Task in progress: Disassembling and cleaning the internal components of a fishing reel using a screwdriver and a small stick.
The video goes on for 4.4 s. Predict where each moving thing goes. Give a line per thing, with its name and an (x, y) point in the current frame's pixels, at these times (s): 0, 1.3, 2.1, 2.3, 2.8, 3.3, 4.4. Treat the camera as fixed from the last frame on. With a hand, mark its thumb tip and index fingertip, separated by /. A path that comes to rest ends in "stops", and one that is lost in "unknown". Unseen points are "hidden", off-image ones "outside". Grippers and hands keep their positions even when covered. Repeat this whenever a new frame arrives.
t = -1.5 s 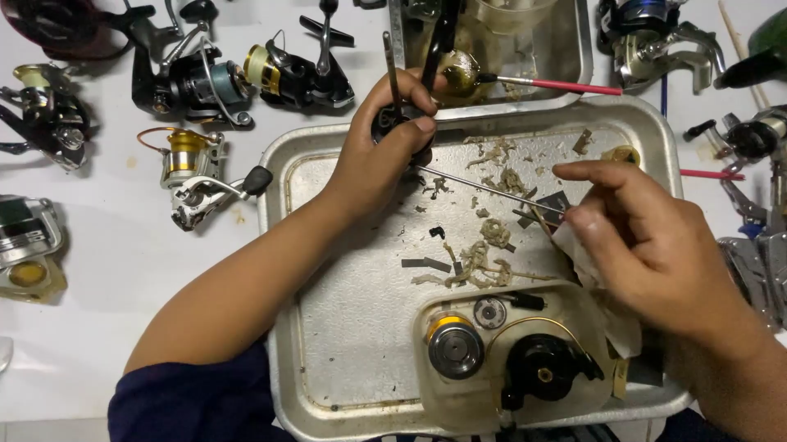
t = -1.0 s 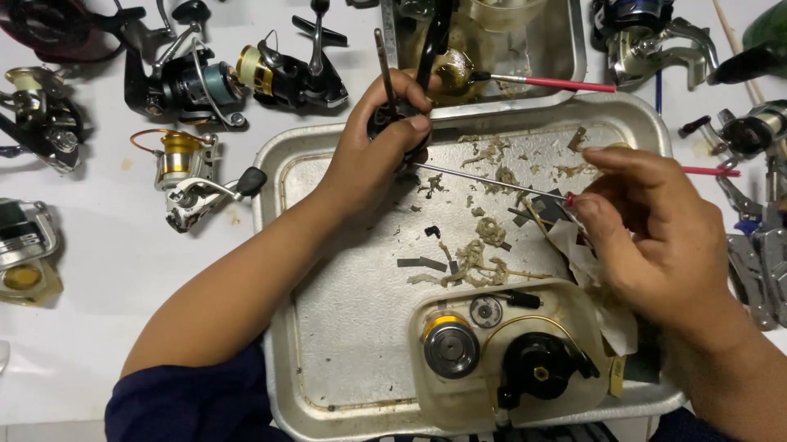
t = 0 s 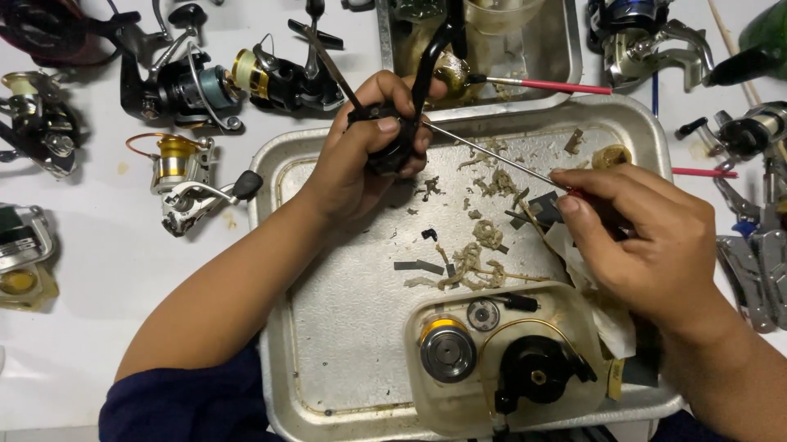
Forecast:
black fishing reel body with shaft: (386, 133) (391, 156) (390, 161) (393, 167) (392, 150) (385, 146) (398, 173)
red-handled screwdriver: (547, 179) (522, 204) (553, 188) (552, 189) (550, 187) (559, 193) (498, 220)
left hand: (400, 129)/(404, 114) (418, 173)/(426, 159) (414, 176)/(422, 152) (417, 185)/(428, 158) (416, 157)/(421, 132) (402, 145)/(411, 124) (427, 186)/(431, 172)
right hand: (564, 197)/(557, 179) (550, 224)/(523, 187) (556, 205)/(569, 190) (578, 201)/(557, 188) (572, 199)/(559, 193) (584, 214)/(579, 198) (538, 259)/(502, 217)

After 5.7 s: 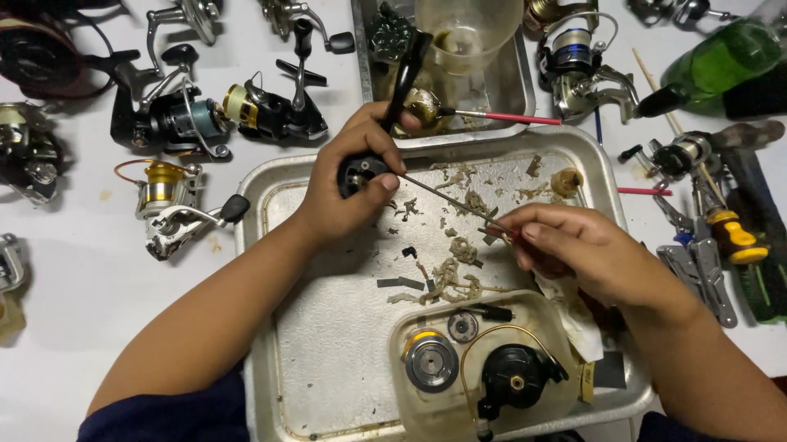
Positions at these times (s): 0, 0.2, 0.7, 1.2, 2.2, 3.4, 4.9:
black fishing reel body with shaft: (366, 169) (365, 166) (369, 165) (371, 161) (352, 140) (357, 154) (352, 180)
red-handled screwdriver: (489, 220) (498, 210) (511, 207) (527, 199) (508, 212) (484, 227) (466, 238)
left hand: (393, 176)/(399, 170) (393, 172)/(399, 167) (400, 175)/(402, 157) (392, 174)/(404, 154) (339, 119)/(357, 107) (368, 146)/(374, 132) (396, 190)/(382, 163)
right hand: (531, 233)/(497, 227) (523, 232)/(510, 209) (528, 222)/(520, 214) (538, 215)/(546, 199) (527, 223)/(519, 214) (502, 240)/(495, 226) (491, 264)/(462, 234)

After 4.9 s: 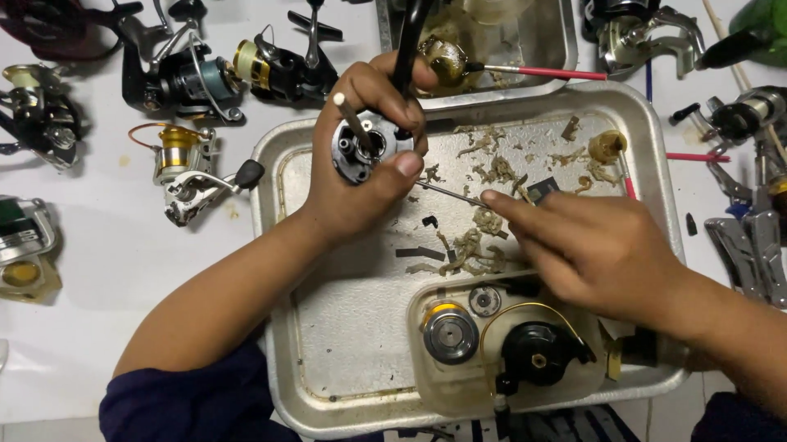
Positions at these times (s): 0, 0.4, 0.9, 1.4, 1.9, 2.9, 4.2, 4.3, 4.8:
black fishing reel body with shaft: (371, 141) (359, 153) (306, 223) (275, 211) (285, 205) (293, 159) (299, 156) (299, 156) (308, 157)
red-handled screwdriver: (494, 207) (509, 200) (465, 255) (438, 227) (449, 216) (436, 189) (443, 191) (443, 190) (434, 189)
left hand: (421, 152)/(404, 122) (409, 163)/(399, 121) (342, 227)/(337, 195) (304, 206)/(299, 189) (314, 205)/(311, 180) (307, 168)/(317, 138) (302, 150)/(320, 132) (302, 150)/(318, 132) (314, 154)/(331, 134)
right hand: (520, 236)/(491, 204) (530, 215)/(498, 192) (519, 275)/(456, 238) (464, 246)/(454, 229) (477, 231)/(461, 203) (454, 193)/(452, 185) (459, 197)/(456, 188) (458, 197)/(455, 186) (448, 197)/(442, 187)

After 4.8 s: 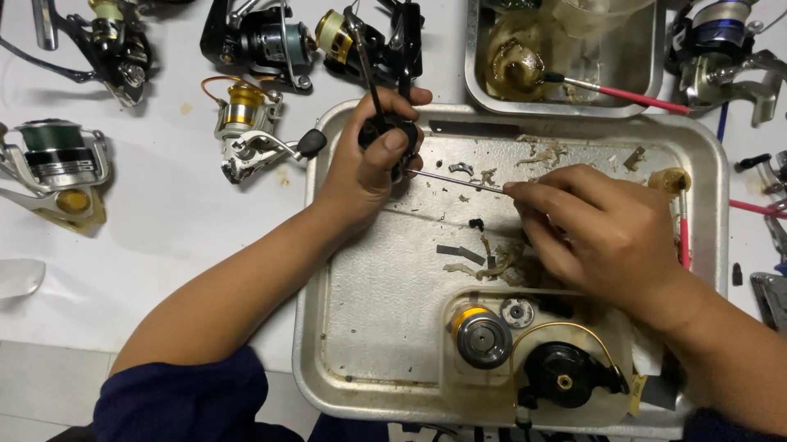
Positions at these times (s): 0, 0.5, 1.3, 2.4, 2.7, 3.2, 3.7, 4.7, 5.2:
black fishing reel body with shaft: (390, 136) (393, 137) (402, 145) (407, 158) (406, 160) (412, 164) (403, 156) stops
red-handled screwdriver: (504, 190) (504, 192) (509, 197) (529, 182) (530, 183) (530, 182) (529, 185) (509, 184) (509, 184)
left hand: (403, 134)/(412, 117) (406, 137)/(415, 118) (421, 151)/(424, 130) (423, 173)/(434, 146) (420, 175)/(435, 147) (430, 184)/(436, 149) (419, 169)/(430, 143) (401, 161)/(427, 140) (405, 164)/(428, 140)
right hand: (518, 201)/(513, 190) (520, 201)/(515, 189) (520, 194)/(527, 195) (540, 187)/(539, 182) (544, 185)/(541, 185) (540, 184)/(543, 181) (542, 185)/(550, 186) (520, 191)/(517, 184) (520, 191)/(519, 185)

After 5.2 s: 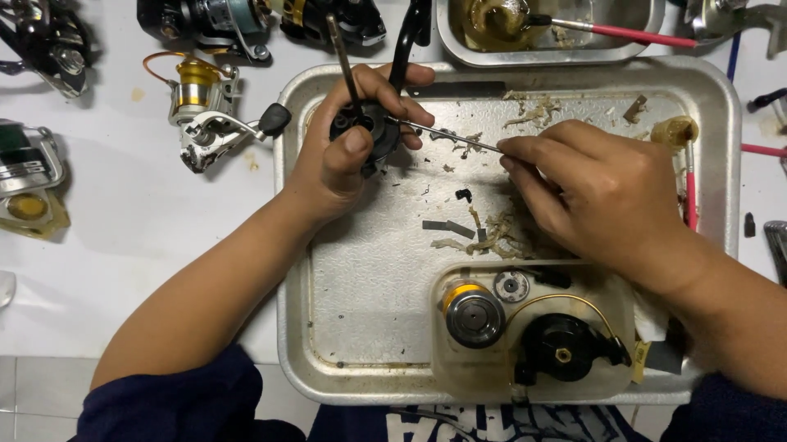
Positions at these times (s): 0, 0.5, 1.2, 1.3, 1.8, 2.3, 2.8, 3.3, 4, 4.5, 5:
black fishing reel body with shaft: (368, 128) (379, 136) (384, 141) (381, 139) (368, 129) (370, 132) (370, 127) (370, 137) (353, 144) (340, 134) (348, 144)
red-handled screwdriver: (496, 149) (499, 152) (501, 155) (501, 155) (486, 184) (657, 147) (706, 169) (726, 177) (754, 188) stops
left hand: (365, 135)/(397, 105) (388, 154)/(412, 119) (395, 158)/(419, 127) (392, 152)/(414, 123) (372, 126)/(398, 108) (373, 126)/(402, 109) (368, 115)/(393, 95) (370, 126)/(403, 105) (349, 152)/(382, 120) (328, 121)/(363, 101) (348, 143)/(369, 82)
right hand: (508, 155)/(506, 149) (514, 158)/(512, 148) (516, 160)/(517, 152) (515, 160)/(518, 153) (488, 192)/(494, 183) (664, 162)/(661, 142) (741, 192)/(725, 168) (632, 205)/(641, 181) (391, 178)/(402, 188) (384, 133)/(398, 128) (386, 132)/(380, 122)

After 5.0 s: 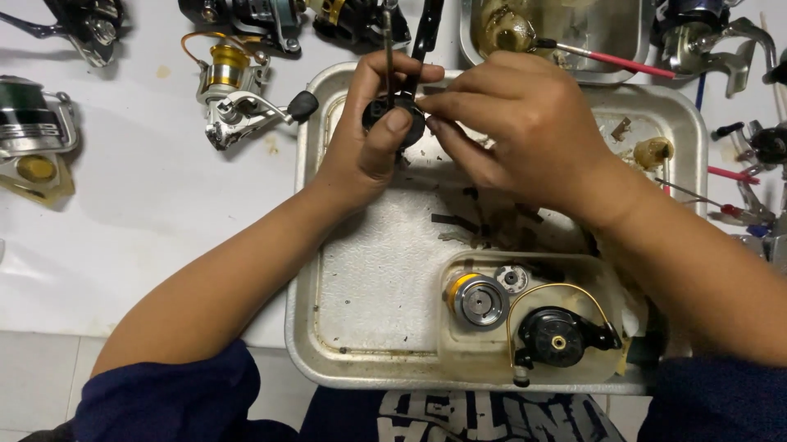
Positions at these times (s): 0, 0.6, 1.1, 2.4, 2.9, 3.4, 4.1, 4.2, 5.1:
black fishing reel body with shaft: (395, 120) (366, 97) (373, 103) (440, 46) (458, 38) (435, 38) (432, 32) (430, 32) (436, 37)
left hand: (403, 114)/(414, 70) (354, 67)/(367, 48) (365, 85)/(371, 40) outside (464, 10)/outside (443, 21)/outside (440, 13)/outside (436, 10)/outside outside
right hand: (427, 115)/(422, 106) (418, 148)/(419, 147) (391, 131)/(409, 133) outside outside outside (783, 111)/outside (783, 107)/(784, 100) (770, 106)/(771, 104)

